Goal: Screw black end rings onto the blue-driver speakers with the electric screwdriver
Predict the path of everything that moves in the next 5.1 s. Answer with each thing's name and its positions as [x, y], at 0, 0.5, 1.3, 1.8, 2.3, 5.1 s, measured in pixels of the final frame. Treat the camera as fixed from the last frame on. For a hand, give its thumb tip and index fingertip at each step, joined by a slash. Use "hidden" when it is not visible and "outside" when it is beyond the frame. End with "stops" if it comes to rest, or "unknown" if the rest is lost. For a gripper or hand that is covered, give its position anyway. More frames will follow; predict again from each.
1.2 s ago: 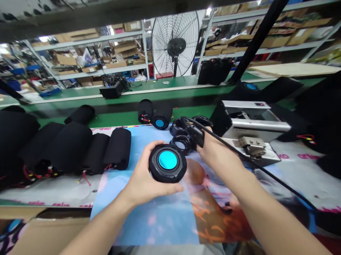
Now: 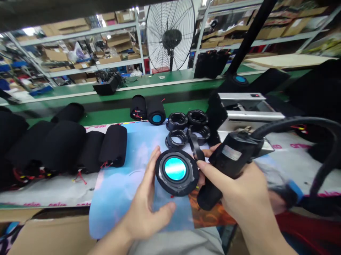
black electric screwdriver: [229, 164] [251, 171] [233, 164] [235, 157] outside hidden
black speaker with blue driver: [176, 172] [192, 161] [195, 164] [196, 163] [219, 155] [224, 154]
black end ring: [195, 147] [199, 154] [196, 162] [196, 161] [229, 153] [233, 152]
left hand: [179, 202]/[157, 152] [221, 195]/[178, 140] [223, 196]/[183, 140] [228, 205]/[188, 138] [239, 173]/[216, 137] [253, 176]/[218, 134]
right hand: [192, 159]/[203, 154] [210, 172]/[211, 162] [202, 178]/[202, 146] [206, 176]/[209, 148] outside unknown

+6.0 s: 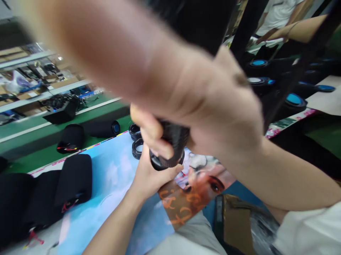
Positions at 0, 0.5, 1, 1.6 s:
black speaker with blue driver: [163, 160] [167, 153] stops
black end ring: [163, 159] [167, 152] stops

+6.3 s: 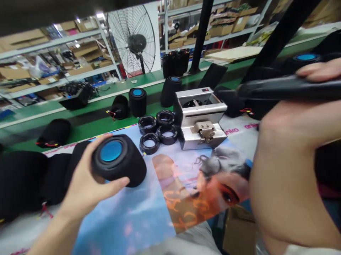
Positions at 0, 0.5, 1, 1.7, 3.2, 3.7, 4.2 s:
black electric screwdriver: hidden [166, 133] [159, 138] [145, 147] [143, 169] [145, 158] [147, 162]
black speaker with blue driver: [118, 160] [123, 173] [124, 173] [124, 175] [122, 177] [117, 181] [117, 180]
black end ring: [149, 143] [149, 143] [140, 151] [118, 171] [124, 172] [124, 175] [126, 173]
left hand: [131, 171]/[109, 135] [134, 185]/[110, 150] [142, 192]/[111, 144] [134, 194]/[101, 146] [138, 202]/[112, 156] [135, 205]/[113, 157] [132, 203]/[114, 152]

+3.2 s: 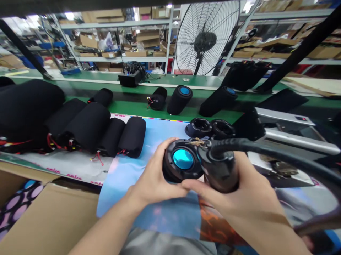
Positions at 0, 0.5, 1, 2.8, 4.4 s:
black electric screwdriver: [220, 166] [225, 158] [217, 162] hidden hidden
black speaker with blue driver: [182, 162] [182, 164] [181, 163] [234, 168] [263, 170]
black end ring: [184, 159] [184, 161] [184, 160] [231, 167] [258, 170]
left hand: [193, 193]/[179, 139] [200, 195]/[183, 140] [196, 192]/[181, 136] [253, 193]/[233, 147] [284, 196]/[264, 148]
right hand: [183, 172]/[194, 147] [190, 176]/[195, 144] [182, 173]/[199, 151] unknown

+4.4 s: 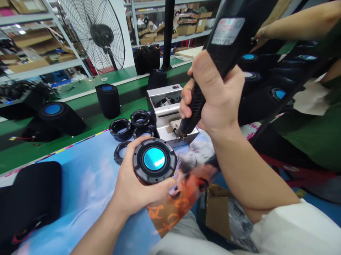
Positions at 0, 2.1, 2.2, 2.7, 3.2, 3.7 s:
black electric screwdriver: [218, 57] hidden [227, 48] [247, 43] hidden [215, 59]
left hand: [172, 174]/[150, 138] [177, 176]/[149, 138] [177, 177]/[149, 137] [178, 178]/[150, 138] [175, 176]/[149, 138] [174, 175]/[150, 138]

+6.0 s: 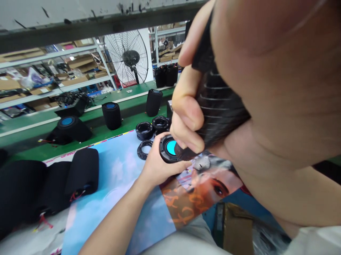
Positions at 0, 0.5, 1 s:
left hand: [193, 161]/[173, 137] [192, 163]/[175, 145] [192, 166]/[170, 136]

